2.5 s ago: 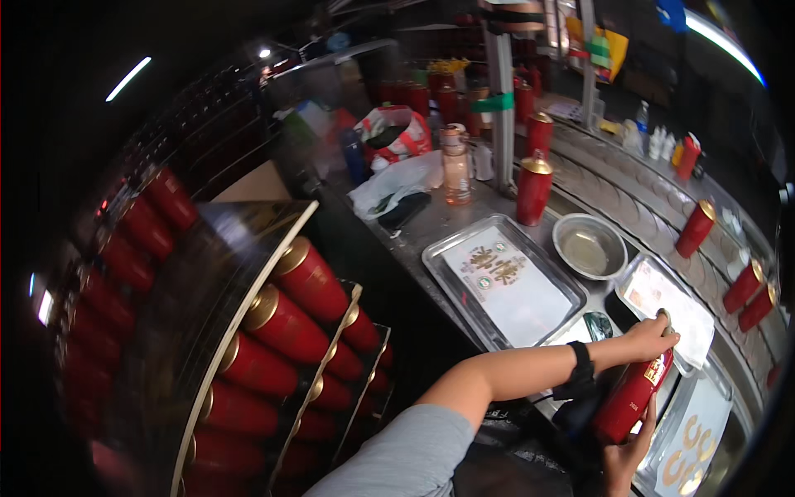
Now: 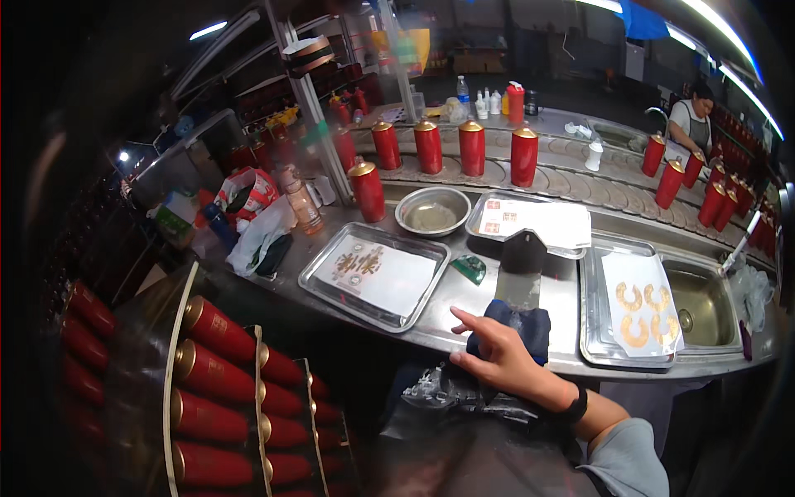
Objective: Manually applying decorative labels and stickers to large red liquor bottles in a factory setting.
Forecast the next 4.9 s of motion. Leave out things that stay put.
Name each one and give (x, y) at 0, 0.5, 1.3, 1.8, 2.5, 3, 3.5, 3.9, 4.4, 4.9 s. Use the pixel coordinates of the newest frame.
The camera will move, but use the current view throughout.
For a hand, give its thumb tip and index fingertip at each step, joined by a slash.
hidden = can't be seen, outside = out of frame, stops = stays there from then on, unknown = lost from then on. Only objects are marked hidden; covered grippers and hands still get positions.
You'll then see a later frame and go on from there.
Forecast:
red bottle with gold shoulder: (366, 193) (365, 200) (408, 214) (502, 285) (478, 278) (473, 263) (463, 264) stops
red bottle with gold shoulder: hidden hidden hidden hidden hidden (486, 141) (486, 141) (469, 155) (395, 159) (368, 190)
red bottle with gold shoulder: hidden hidden hidden hidden hidden (584, 148) (584, 148) (584, 148) (530, 155) (442, 133)
dark blue scraper card: hidden hidden hidden hidden hidden hidden (553, 227) (529, 174) (553, 170) (499, 162)
left hand: (70, 121)/(76, 93) (369, 179)/(342, 166) (376, 164)/(390, 166) (493, 232)/(504, 241) (461, 230)/(472, 238) (494, 278)/(463, 237) (448, 170)/(424, 143) (483, 149)/(463, 130) (404, 150)/(387, 132) (382, 180)/(353, 150)
right hand: (455, 359)/(454, 306) (546, 332)/(560, 307) (488, 309)/(514, 263) (509, 316)/(535, 273) (481, 317)/(514, 267) (514, 296)/(529, 249) (534, 200)/(546, 173) (507, 151)/(526, 133) (535, 151)/(556, 142) (461, 142)/(476, 123)

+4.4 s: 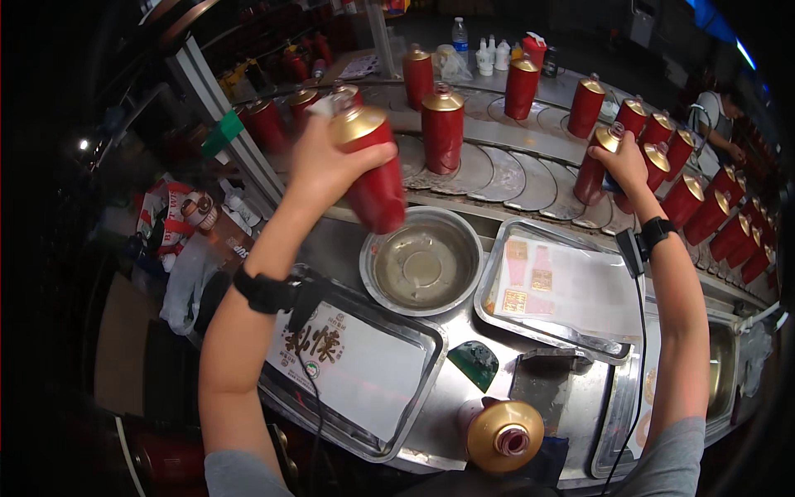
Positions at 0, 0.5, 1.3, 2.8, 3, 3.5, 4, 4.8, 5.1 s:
red bottle with gold shoulder: (499, 434) (499, 434) (499, 434) (489, 409) (516, 418) (521, 429) stops
red bottle with gold shoulder: (370, 168) (325, 217) (330, 208) stops
red bottle with gold shoulder: (598, 165) (539, 206) (240, 243) (272, 227) stops
gold C-shaped decal: hidden hidden hidden (690, 365) (677, 377) (603, 432) (532, 434) (517, 423) (519, 424)
dark blue scraper card: (612, 183) (610, 249) hidden (690, 399) (692, 398) outside hidden hidden hidden
left hand: (389, 152)/(354, 110) (348, 201)/(291, 149) (276, 218)/(244, 205) (497, 447)/(472, 375) (519, 453)/(494, 382) outside/(502, 476) (495, 465)/(493, 451) (499, 441)/(499, 396) (500, 443)/(500, 396)
right hand: (594, 149)/(621, 140) (543, 188)/(562, 127) (634, 352)/(648, 282) (700, 370)/(702, 372) (708, 364)/(711, 363) (612, 463)/(613, 446) (551, 473)/(566, 448) (535, 444)/(551, 402) (534, 444)/(549, 407)

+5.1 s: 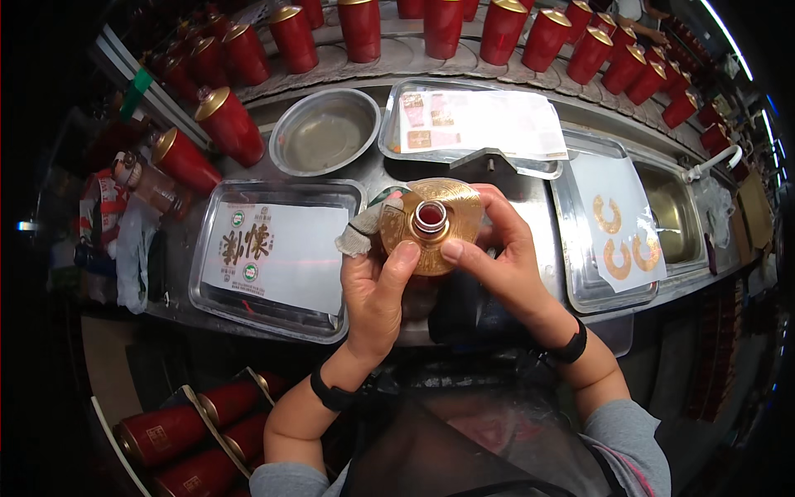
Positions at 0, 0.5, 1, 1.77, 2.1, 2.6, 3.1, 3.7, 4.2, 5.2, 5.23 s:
red bottle with gold shoulder: (430, 231) (419, 231) (419, 231) (414, 227) (415, 228) (417, 227) (419, 228) (424, 226) stops
gold C-shaped decal: (435, 241) (425, 241) (424, 241) (417, 236) (420, 237) (422, 239) (426, 241) stops
left hand: (408, 246)/(393, 200) (406, 251)/(385, 200) (393, 238)/(386, 198) (403, 242)/(382, 197) (404, 242)/(382, 196) (406, 241)/(384, 196) (396, 233)/(391, 196) (392, 220)/(399, 193) (392, 220)/(399, 192) (403, 269)/(370, 205) (409, 277)/(370, 211)
right hand: (448, 242)/(450, 201) (438, 235)/(439, 191) (429, 252)/(436, 193) (440, 226)/(438, 193) (434, 235)/(439, 193) (433, 244)/(437, 197) (437, 244)/(445, 198) stops

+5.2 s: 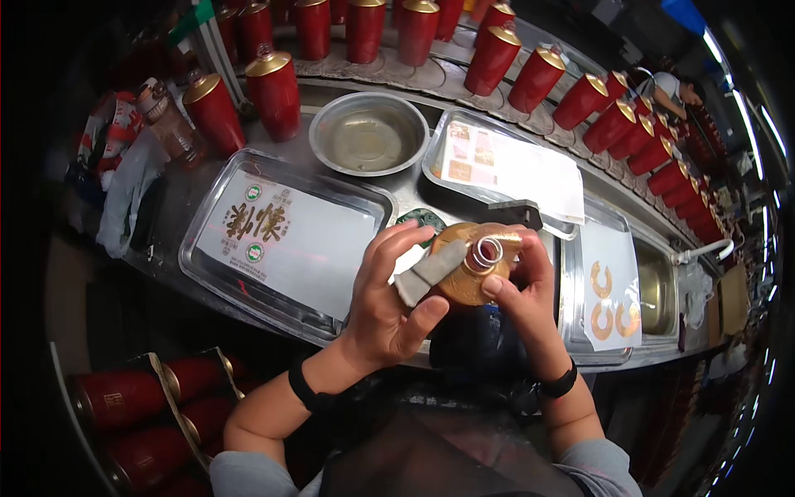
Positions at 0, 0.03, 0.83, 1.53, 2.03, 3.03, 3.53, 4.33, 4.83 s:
red bottle with gold shoulder: (470, 263) (470, 263) (451, 269) (453, 288) stops
gold C-shaped decal: (473, 278) (473, 278) (462, 265) (470, 295) (474, 295) (472, 296) (472, 296) (473, 300) (465, 304)
dark blue scraper card: hidden hidden (500, 312) (494, 363) (502, 360) (507, 357) (505, 364) (519, 284) (533, 301)
left hand: (448, 299)/(426, 228) (451, 308)/(426, 234) (467, 304)/(442, 234) (463, 308)/(465, 230) (455, 325)/(471, 263) (456, 318)/(468, 264) (454, 318)/(467, 259) (458, 319)/(474, 262) (460, 318)/(477, 255)
right hand: (482, 281)/(495, 245) (482, 279)/(495, 245) (481, 255)/(473, 231) (473, 306)/(484, 285) (476, 311)/(489, 272) (474, 298)/(482, 266) (466, 321)/(479, 271) (532, 256)/(523, 246) (523, 279)/(541, 262)

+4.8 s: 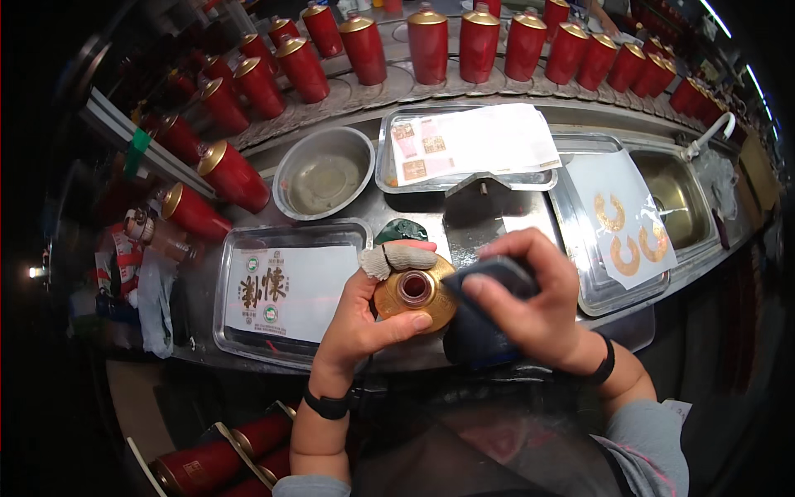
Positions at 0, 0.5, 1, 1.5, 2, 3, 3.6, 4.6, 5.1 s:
red bottle with gold shoulder: (416, 293) (418, 293) (431, 286) (400, 268) (373, 263) (398, 272) (430, 278) (409, 293) (407, 289)
gold C-shaped decal: (429, 306) (423, 310) (430, 299) hidden hidden (411, 255) (437, 283) (411, 311) (410, 308)
dark blue scraper card: (489, 282) (482, 305) (461, 305) hidden hidden (423, 336) (427, 318) (459, 234) (446, 229)
left hand: (426, 320)/(427, 254) (436, 336)/(425, 252) (444, 327)/(420, 248) (443, 319)/(403, 252) (441, 299)/(399, 244) (437, 311)/(393, 249) (444, 304)/(395, 258) (426, 348)/(404, 247) (427, 337)/(391, 252)
right hand: (470, 264)/(484, 239) (478, 308)/(479, 292) (466, 326)/(461, 324) (432, 338)/(437, 334) (408, 338)/(421, 328) (440, 336)/(438, 331) (435, 356)/(421, 352) (442, 235)/(454, 213) (422, 238)/(432, 213)

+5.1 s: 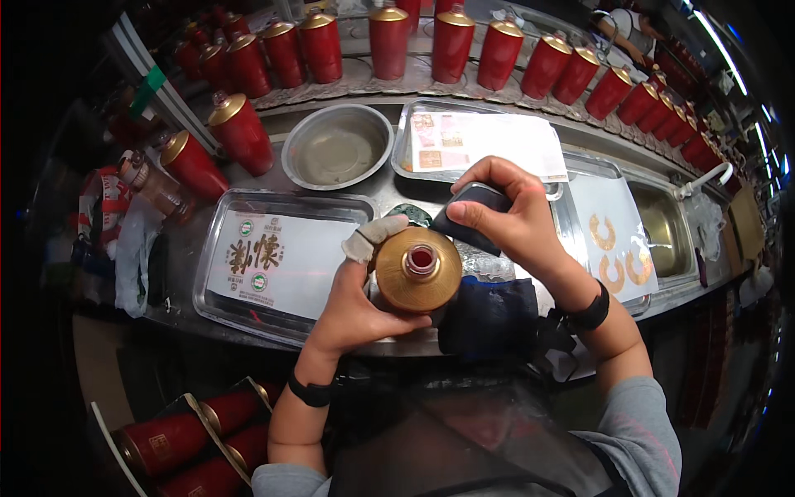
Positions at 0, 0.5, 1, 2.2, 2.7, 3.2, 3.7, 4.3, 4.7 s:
red bottle with gold shoulder: (417, 271) (424, 278) (427, 271) (508, 266) stops
dark blue scraper card: (470, 216) (435, 195) (470, 334) hidden (555, 314) (552, 314) hidden hidden hidden
gold Chinese character decal: (267, 252) (267, 252) (267, 252) (267, 252) (269, 253) (270, 253) (302, 254) (562, 281) (592, 271)
left hand: (431, 321)/(408, 232) (425, 330)/(414, 228) (448, 310)/(404, 247) (528, 242)/(486, 213) (293, 238)/(301, 199) (277, 219)/(281, 204) (294, 254)/(299, 219) (529, 228)/(533, 180) (558, 256)/(553, 185)
right hand: (447, 220)/(457, 200) (416, 212)/(417, 188) (468, 342)/(474, 342) (526, 280)/(532, 253) (538, 274)/(539, 247) (538, 269)/(538, 247) (525, 320)/(539, 249) (546, 318)/(540, 266) (551, 282)/(543, 258)

